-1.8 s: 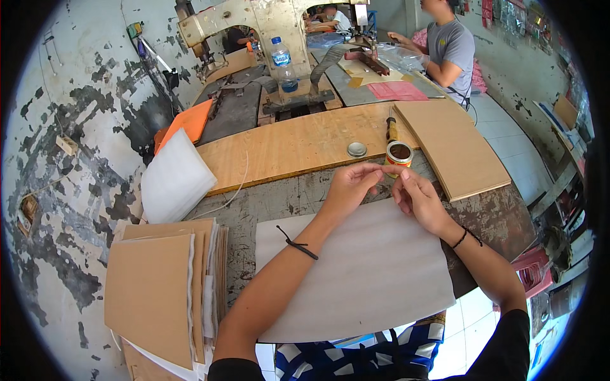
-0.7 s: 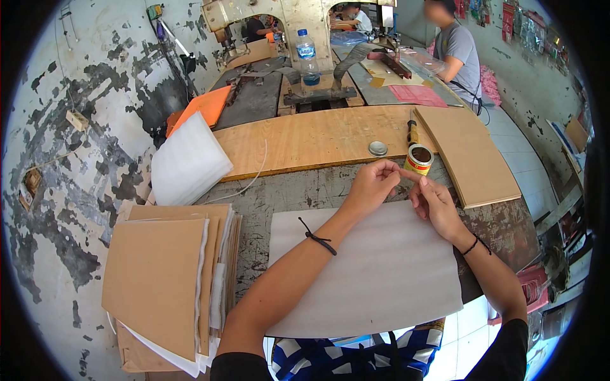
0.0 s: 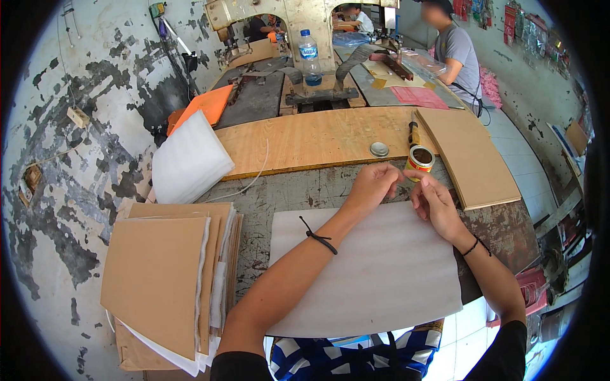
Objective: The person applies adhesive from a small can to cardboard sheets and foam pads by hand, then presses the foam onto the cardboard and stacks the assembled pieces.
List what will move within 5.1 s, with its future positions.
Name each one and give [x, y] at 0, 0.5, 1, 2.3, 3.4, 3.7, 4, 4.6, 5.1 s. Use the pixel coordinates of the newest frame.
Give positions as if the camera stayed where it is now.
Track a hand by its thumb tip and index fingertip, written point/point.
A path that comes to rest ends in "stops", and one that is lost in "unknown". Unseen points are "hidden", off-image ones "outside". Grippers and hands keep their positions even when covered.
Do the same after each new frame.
left hand: [396, 172]/[400, 182] [391, 175]/[396, 182] [401, 179]/[406, 178] [405, 175]/[412, 174] [399, 178]/[397, 179] [395, 173]/[395, 180] [399, 168]/[403, 181] [404, 174]/[407, 170] [405, 177]/[407, 174]

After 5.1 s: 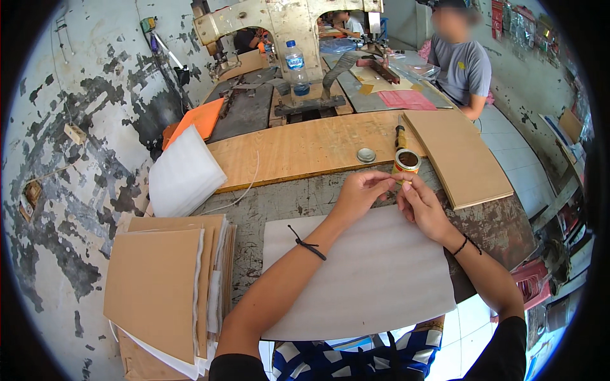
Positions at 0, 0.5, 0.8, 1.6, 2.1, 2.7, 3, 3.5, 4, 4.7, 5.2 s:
left hand: [392, 181]/[394, 177] [387, 183]/[389, 180] [374, 183]/[378, 180] [366, 181]/[355, 199] [341, 218]/[342, 212] [418, 320]/[431, 296] [421, 324]/[430, 298] [428, 324]/[432, 296] [426, 328]/[433, 296] [415, 343]/[426, 308] [347, 290]/[353, 272]
right hand: [405, 182]/[392, 179] [394, 190]/[387, 177] [387, 198]/[382, 181] [380, 201]/[378, 197] [398, 172]/[393, 171] [381, 215]/[379, 195] [372, 243]/[367, 210] [338, 260]/[320, 225] [293, 268]/[290, 237] [350, 270]/[337, 213] [353, 257]/[337, 213]

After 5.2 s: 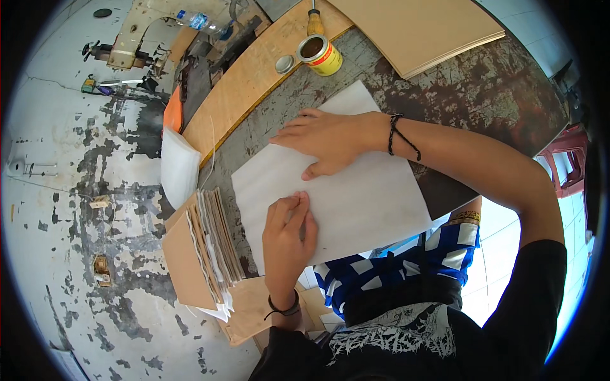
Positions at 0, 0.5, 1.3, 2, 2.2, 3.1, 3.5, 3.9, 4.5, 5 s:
cardboard sheet with white foam pad: [329, 187] [329, 187] [329, 187] [329, 187] [329, 187] [112, 215] [137, 249] [137, 266] [188, 268] [188, 268]
left hand: [307, 216]/[306, 197] [292, 216]/[291, 210] [298, 206]/[291, 190] [379, 249]/[379, 224] [364, 252]/[361, 228] [112, 324]/[106, 301] [138, 317]/[135, 299] [147, 318]/[142, 302] [199, 291]/[192, 291] [261, 269]/[251, 259]
right hand: [308, 177]/[277, 140] [312, 179]/[282, 139] [314, 176]/[284, 132] [311, 132]/[290, 96] [311, 131]/[296, 98] [307, 92]/[308, 94] [271, 226]/[252, 184] [159, 241]/[163, 224] [224, 221]/[225, 209] outside

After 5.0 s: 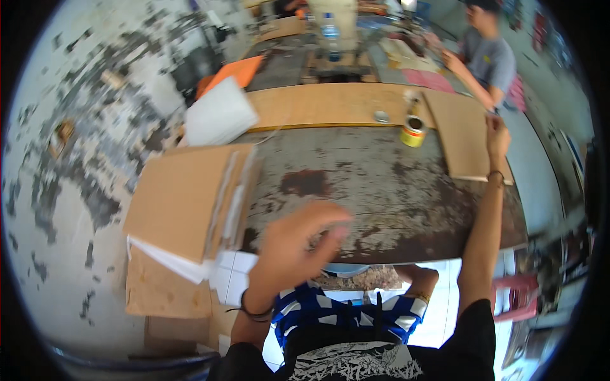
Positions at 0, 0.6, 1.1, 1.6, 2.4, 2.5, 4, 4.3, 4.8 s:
plain brown cardboard sheet: [465, 133] [465, 133] [468, 128] [533, 127] [444, 133] [459, 136] [370, 199] stops
small yellow adhesive can: [413, 132] [413, 132] [413, 132] [413, 132] [413, 132] [413, 132] [410, 134] [417, 118] [384, 156]
left hand: [343, 231]/[347, 216] [450, 257]/[447, 250] [456, 258]/[456, 250] [455, 258]/[457, 248] [453, 256]/[453, 249] [454, 256]/[454, 248] [415, 292]/[442, 282] [415, 285]/[444, 279] [413, 273]/[445, 271]
right hand: [487, 114]/[491, 116] [477, 137]/[498, 141] [500, 133]/[513, 138] [512, 103]/[500, 121] [497, 103]/[493, 130] [498, 102]/[492, 130] [404, 144]/[414, 119] [408, 131]/[417, 101] [374, 169]/[379, 138]

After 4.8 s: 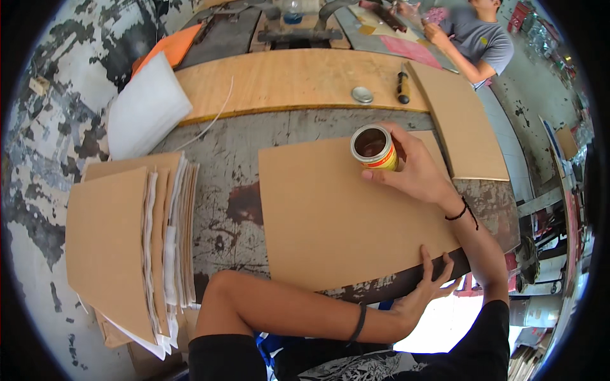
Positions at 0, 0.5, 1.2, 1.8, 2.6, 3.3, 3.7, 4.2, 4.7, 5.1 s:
small yellow adhesive can: [375, 150] [317, 144] [328, 155] [423, 217] [349, 182] [350, 212] [354, 205] [349, 203] [345, 198] [354, 185]
left hand: [406, 285]/[441, 279] [413, 280]/[462, 275] [423, 281]/[470, 271] [409, 287]/[441, 282] [426, 296]/[434, 285] [420, 301]/[434, 288] [419, 300]/[431, 289] stops
right hand: [366, 173]/[370, 126] [305, 170]/[310, 125] [316, 186]/[316, 139] [414, 245]/[418, 195] [329, 219]/[340, 158] [346, 231]/[347, 184] [347, 224]/[355, 181] [347, 222]/[342, 178] [346, 225]/[338, 170] [342, 222]/[354, 158]

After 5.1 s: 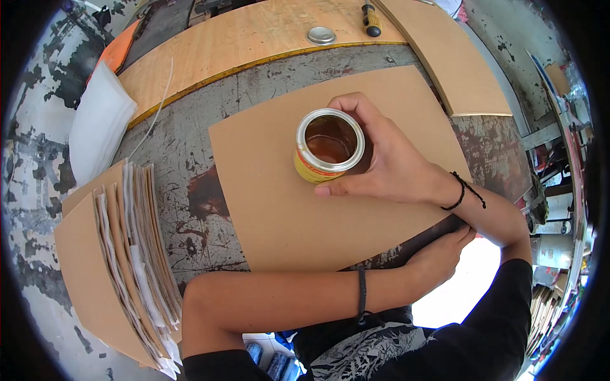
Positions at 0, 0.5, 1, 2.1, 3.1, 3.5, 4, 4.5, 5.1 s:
small yellow adhesive can: [328, 146] [321, 152] [315, 153] [330, 170] [329, 122] [342, 103] [357, 90] stops
right hand: [322, 195]/[320, 113] [316, 204]/[315, 119] [320, 193]/[315, 117] [325, 206]/[324, 131] [345, 144]/[338, 74] [346, 131]/[350, 85] [347, 111]/[354, 85] [354, 110]/[348, 89] [354, 112]/[351, 99]

